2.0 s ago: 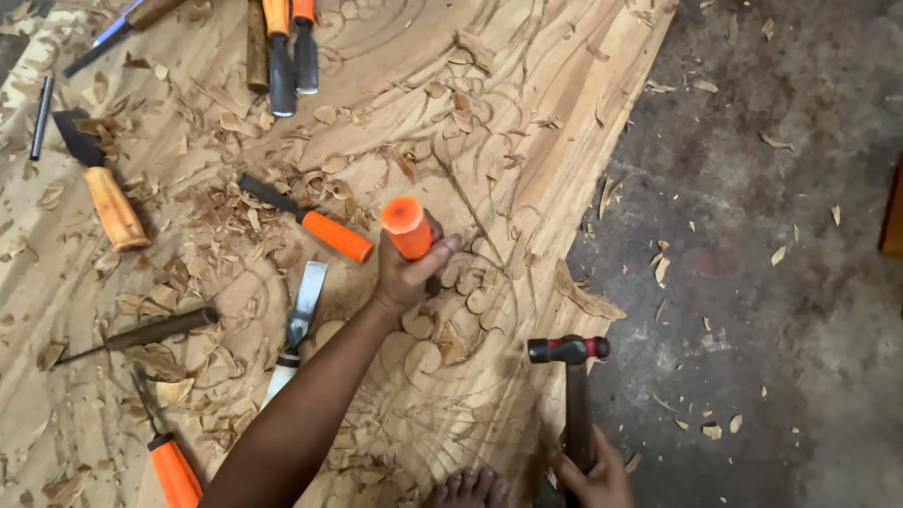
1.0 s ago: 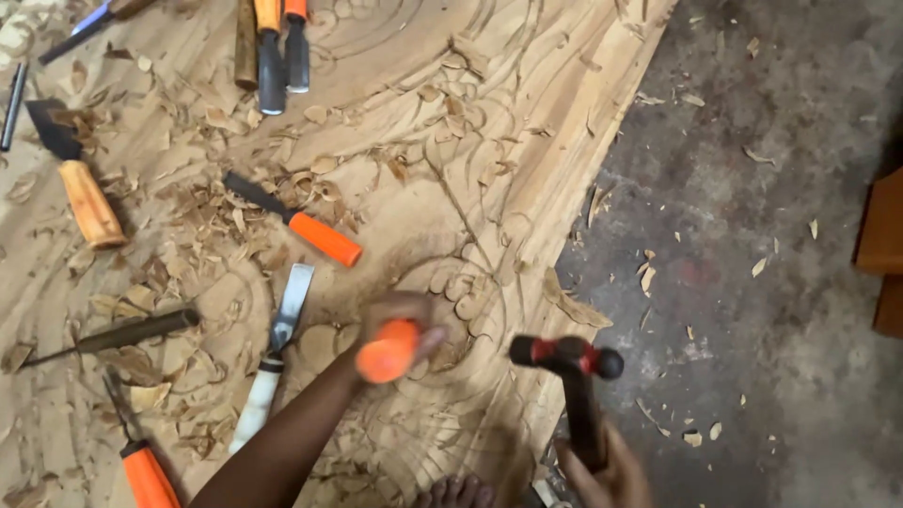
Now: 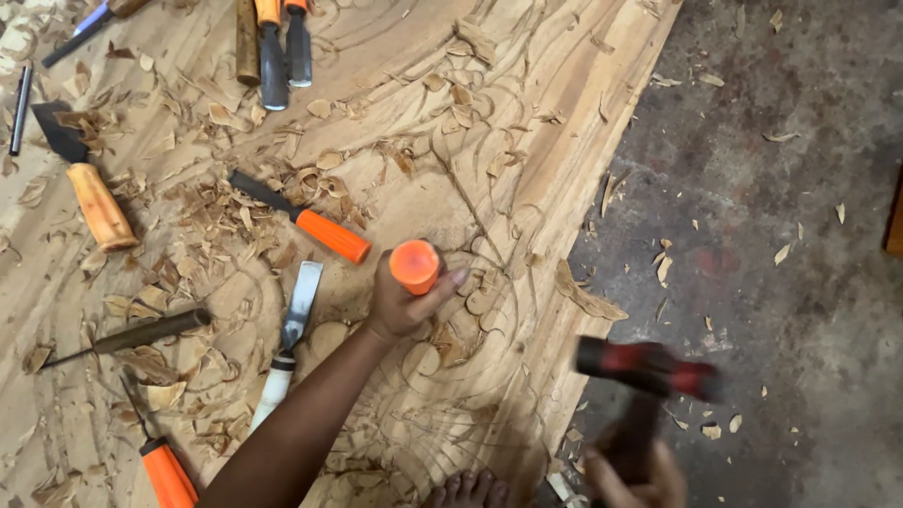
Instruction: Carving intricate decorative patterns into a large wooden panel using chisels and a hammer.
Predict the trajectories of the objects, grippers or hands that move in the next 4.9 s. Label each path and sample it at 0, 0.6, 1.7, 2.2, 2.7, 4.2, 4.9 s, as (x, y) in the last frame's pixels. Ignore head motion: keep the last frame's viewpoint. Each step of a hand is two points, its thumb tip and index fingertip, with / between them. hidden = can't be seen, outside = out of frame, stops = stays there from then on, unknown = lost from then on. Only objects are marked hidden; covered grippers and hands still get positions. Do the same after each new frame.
orange-handled narrow chisel: (419, 275) (438, 277) (461, 306) (451, 300) (452, 284) (231, 291) (254, 299)
red and black ball-peen hammer: (639, 406) (731, 500) (658, 390) (775, 435) (665, 424) (593, 361) (593, 361)
white-handled flat chisel: (286, 349) (286, 349) (286, 349) (286, 349) (286, 349) (286, 349) (337, 389)
left hand: (455, 271)/(434, 279) (473, 273)/(452, 282) (490, 330)/(468, 320) (483, 299)/(463, 306) (480, 295)/(471, 285) (258, 332)/(228, 304) (356, 380)/(341, 372)
right hand: (591, 458)/(607, 443) (704, 445)/(709, 436) (595, 433)/(612, 421) (650, 446)/(667, 435) (536, 439)/(519, 420) (432, 379)/(438, 369) (450, 449)/(423, 427)

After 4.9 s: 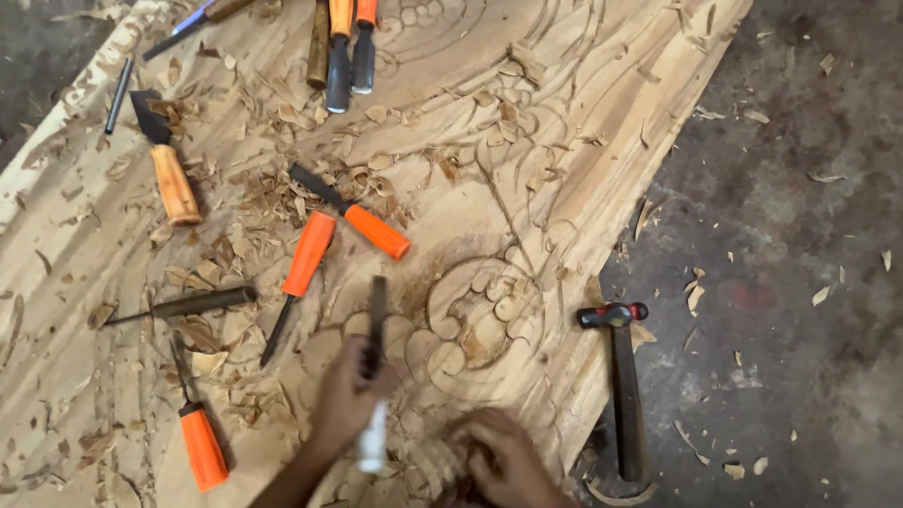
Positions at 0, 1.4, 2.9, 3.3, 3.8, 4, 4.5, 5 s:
white-handled flat chisel: (374, 374) (533, 448) (578, 385) (577, 390) (556, 489) (556, 451) (537, 449) (520, 452)
left hand: (394, 366)/(380, 357) (507, 416)/(517, 427) (531, 372)/(560, 392) (528, 371)/(553, 387) (510, 444)/(537, 459) (532, 421)/(541, 444) (512, 411)/(524, 427) (503, 403)/(517, 418)
right hand: (477, 444)/(453, 419) (558, 500)/(555, 455) (666, 353)/(629, 370) (632, 384)/(620, 383) outside/(574, 476) outside/(582, 475) (565, 501)/(559, 459) outside/(544, 467)

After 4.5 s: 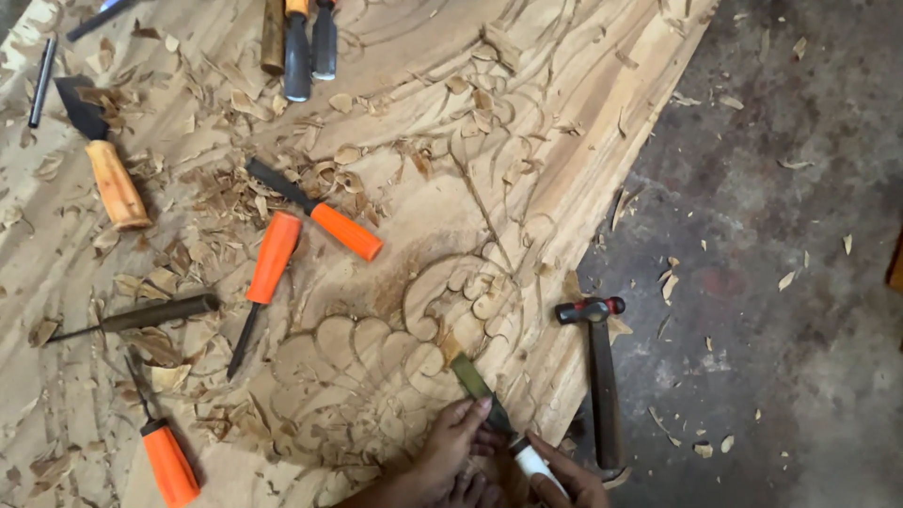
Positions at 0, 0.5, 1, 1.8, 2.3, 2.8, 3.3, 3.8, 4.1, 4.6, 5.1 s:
white-handled flat chisel: (509, 435) (493, 437) (495, 441) (511, 400) (501, 462) (535, 415) (525, 413) (502, 428) (502, 427) (493, 408) (499, 436)
left hand: (485, 401)/(497, 416) (475, 393)/(489, 408) (471, 395)/(483, 409) (474, 375)/(491, 393) (459, 427)/(469, 431) (446, 393)/(445, 381) (450, 371)/(436, 354) (482, 397)/(490, 410) (481, 392)/(489, 408) (467, 370)/(479, 383) (459, 394)/(463, 381)
right hand: (536, 482)/(530, 442) (516, 486)/(515, 446) (552, 467)/(536, 434) (605, 441)/(572, 413) unknown

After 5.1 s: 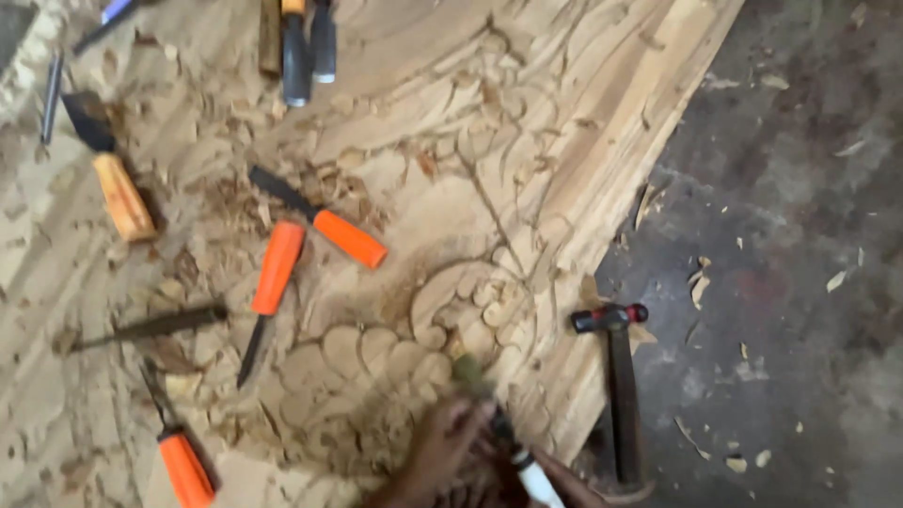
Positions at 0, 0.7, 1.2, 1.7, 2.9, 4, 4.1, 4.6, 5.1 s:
left hand: (470, 400)/(475, 386) (475, 451)/(463, 447) (488, 408)/(492, 416) (483, 396)/(489, 408) (485, 389)/(495, 398) (490, 410)/(498, 415) (489, 405)/(497, 410) (490, 383)/(497, 393) (496, 395)/(502, 402)
right hand: (539, 483)/(533, 445) (528, 488)/(538, 445) (511, 500)/(522, 460) (520, 468)/(511, 439) (525, 482)/(528, 437) (523, 500)/(527, 456) (519, 496)/(524, 455) (523, 477)/(527, 438) (533, 487)/(531, 447)

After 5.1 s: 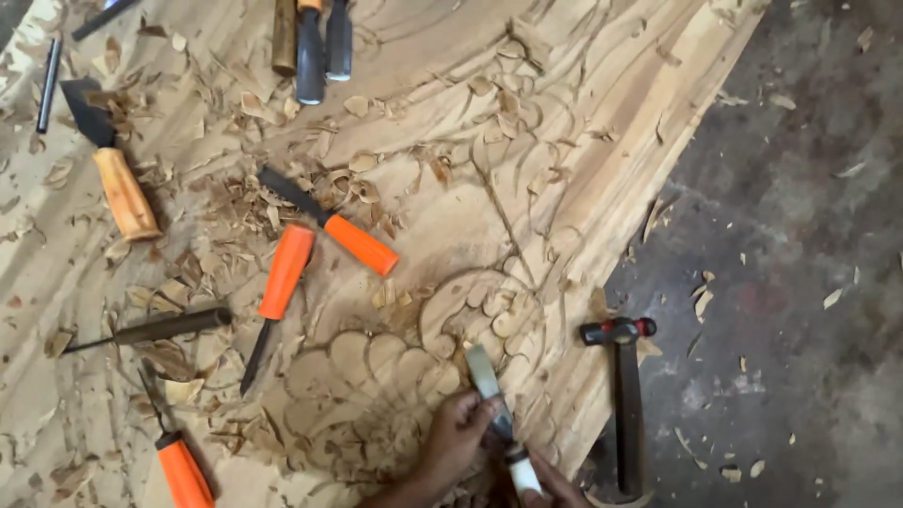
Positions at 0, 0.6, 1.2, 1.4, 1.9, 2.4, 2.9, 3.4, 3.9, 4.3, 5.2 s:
white-handled flat chisel: (509, 440) (510, 425) (489, 391) (496, 408) (510, 439) (519, 440) (508, 424) (509, 431) (494, 453) (493, 448) (538, 400)
left hand: (494, 400)/(501, 408) (489, 380)/(499, 388) (473, 359)/(483, 370) (469, 372)/(481, 379) (489, 404)/(493, 405) (496, 407)/(504, 420) (481, 389)/(489, 401) (474, 394)/(483, 405) (478, 412)/(489, 420) (477, 399)/(487, 410) (493, 371)/(503, 384)
right hand: (529, 489)/(527, 448) (589, 477)/(558, 436) (575, 470)/(546, 432) (516, 456)/(527, 411) (533, 488)/(534, 445) (546, 488)/(541, 448) (542, 464)/(534, 425) (527, 466)/(523, 418) (506, 500)/(513, 457) (508, 500)/(511, 456) (622, 413)/(592, 387)

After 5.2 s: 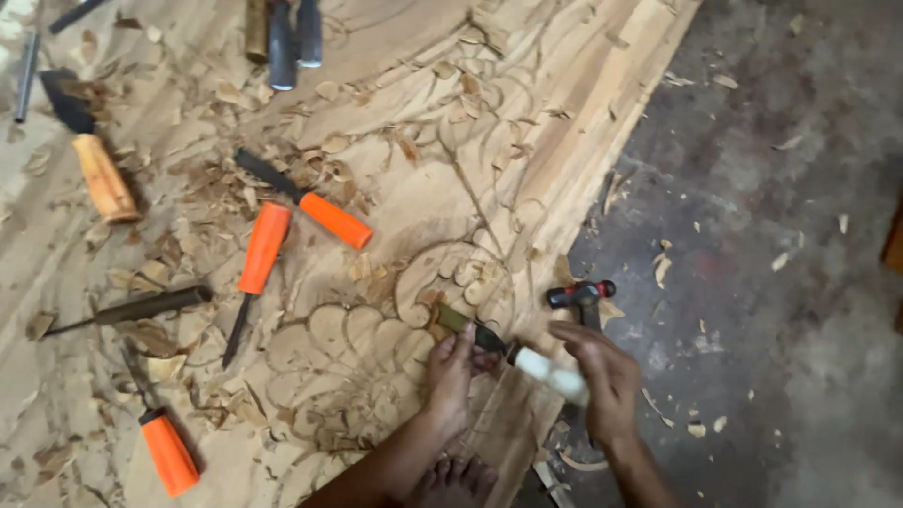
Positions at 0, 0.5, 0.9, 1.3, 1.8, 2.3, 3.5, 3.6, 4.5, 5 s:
white-handled flat chisel: (511, 351) (520, 401) (503, 391) (497, 405) (475, 402) (482, 394) (486, 375) (471, 368) (486, 407) (487, 394)
left hand: (469, 331)/(480, 344) (480, 378)/(494, 385) (469, 355)/(483, 365) (466, 368)/(481, 380) (462, 366)/(471, 382) (465, 351)/(478, 364) (454, 337)/(471, 353) (451, 345)/(469, 360) (476, 368)/(476, 388) (474, 355)/(483, 367)
right hand: (584, 349)/(558, 332) (544, 442)/(533, 389) (526, 426)/(523, 389) (538, 438)/(519, 394) (489, 451)/(495, 409) (495, 436)/(497, 396) (505, 404)/(500, 375) (494, 419)/(492, 367) (500, 463)/(502, 420) (506, 447)/(507, 407)

